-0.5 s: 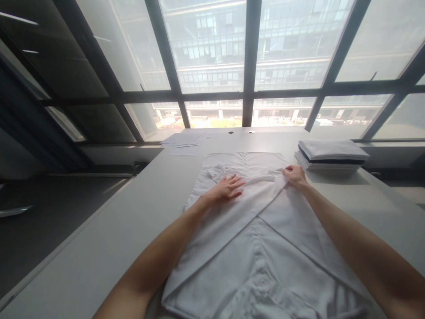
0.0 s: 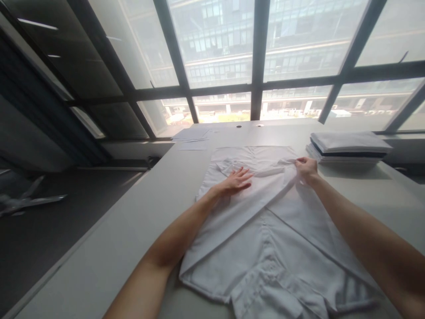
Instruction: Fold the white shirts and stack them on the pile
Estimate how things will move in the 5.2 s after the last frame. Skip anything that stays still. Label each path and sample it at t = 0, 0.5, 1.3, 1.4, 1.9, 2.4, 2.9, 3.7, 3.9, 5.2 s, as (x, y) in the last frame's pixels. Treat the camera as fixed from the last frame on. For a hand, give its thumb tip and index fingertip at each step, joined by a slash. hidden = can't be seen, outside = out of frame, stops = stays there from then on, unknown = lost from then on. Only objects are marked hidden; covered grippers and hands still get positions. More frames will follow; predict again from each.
left hand: (251, 183)/(253, 175) (242, 230)/(246, 209) (229, 212)/(230, 196) (228, 212)/(230, 196) unknown
right hand: (294, 162)/(295, 162) (293, 157)/(295, 155) (296, 157)/(293, 156) (275, 165)/(272, 160) (269, 177)/(267, 168) (280, 182)/(277, 181) (303, 200)/(298, 193) (302, 204)/(298, 195) (302, 204)/(298, 196) (321, 187)/(312, 183)

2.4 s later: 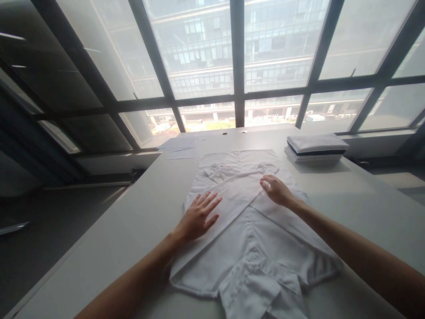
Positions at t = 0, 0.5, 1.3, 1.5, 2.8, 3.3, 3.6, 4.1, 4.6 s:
left hand: (217, 215)/(222, 199) (220, 218)/(224, 204) (209, 231)/(215, 215) (208, 240)/(212, 219) (211, 179)/(208, 173) (230, 186)/(230, 178) (233, 192)/(234, 183) stops
right hand: (261, 181)/(259, 181) (282, 195)/(278, 190) (282, 199)/(278, 192) (282, 199)/(279, 192) (294, 182)/(288, 179) (308, 179)/(303, 175) (298, 190)/(299, 186) (307, 187)/(302, 186) (278, 199)/(278, 187)

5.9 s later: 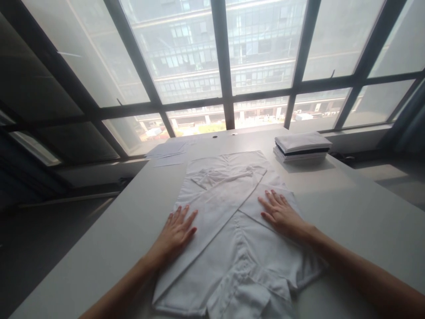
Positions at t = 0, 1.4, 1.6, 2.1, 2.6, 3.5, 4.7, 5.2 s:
white long-sleeved shirt: (236, 211) (234, 191) stops
left hand: (194, 228)/(195, 212) (185, 194)/(189, 190) (188, 198)/(190, 190) (204, 209)/(205, 197) (220, 249)/(227, 241) (212, 257)/(232, 244) (219, 250)/(226, 246) (212, 225)/(210, 206)
right hand: (262, 214)/(259, 199) (256, 190)/(254, 181) (256, 190)/(255, 181) (256, 190)/(254, 181) (262, 215)/(255, 218) (270, 242)/(255, 234) (264, 234)/(256, 232) (262, 218)/(257, 205)

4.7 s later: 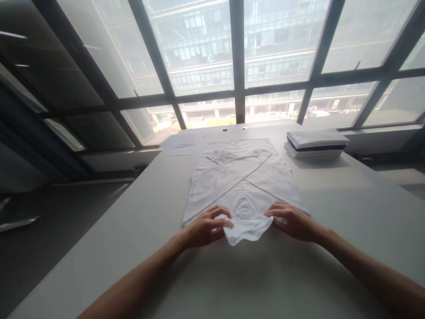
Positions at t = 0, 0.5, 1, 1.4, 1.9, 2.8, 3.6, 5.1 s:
white long-sleeved shirt: (242, 179) (243, 178) (242, 178) (242, 178) (242, 178) (242, 178) (242, 178) (248, 185)
left hand: (227, 232)/(234, 229) (221, 209)/(220, 192) (228, 224)/(237, 207) (231, 230)/(236, 208) (229, 223)/(232, 203) (223, 220)/(234, 208) (225, 223)/(233, 207) (203, 198)/(211, 194)
right hand: (271, 222)/(263, 220) (269, 208)/(265, 196) (269, 211)/(260, 204) (261, 237)/(251, 211) (275, 203)/(268, 201) (270, 209)/(260, 196) (268, 220)/(258, 207) (284, 205)/(294, 217)

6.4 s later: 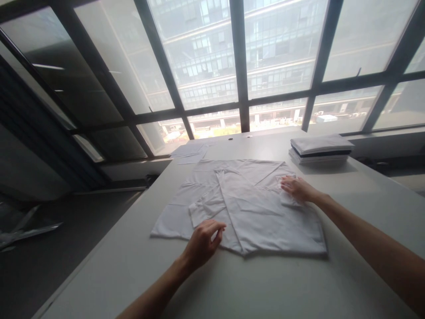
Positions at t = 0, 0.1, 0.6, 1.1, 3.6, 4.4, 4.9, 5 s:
white long-sleeved shirt: (239, 198) (239, 198) (239, 198) (239, 198) (241, 189) (238, 188) stops
left hand: (221, 230)/(227, 231) (208, 219)/(214, 216) (179, 219)/(181, 209) (173, 253)/(179, 235) (180, 198)/(181, 199) (177, 189)/(177, 189) (186, 195)/(188, 189) (199, 199)/(201, 191)
right hand: (282, 186)/(280, 187) (283, 187)/(280, 184) (290, 197)/(287, 195) (296, 198)/(290, 193) unknown

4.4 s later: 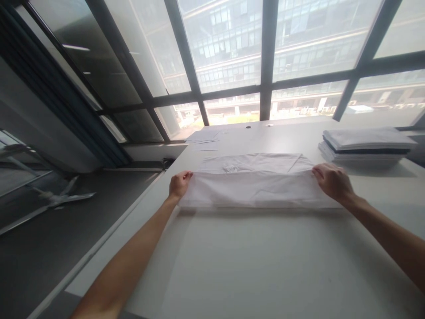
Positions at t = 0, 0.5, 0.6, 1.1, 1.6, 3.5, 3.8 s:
left hand: (193, 174)/(193, 175) (202, 181)/(204, 176) (215, 188)/(218, 179) (235, 211)/(231, 194) unknown
right hand: (314, 170)/(315, 174) (310, 178)/(308, 177) (306, 179)/(302, 173) (288, 205)/(280, 193) (260, 201)/(256, 186) (377, 255)/(368, 250) (308, 231)/(298, 230)

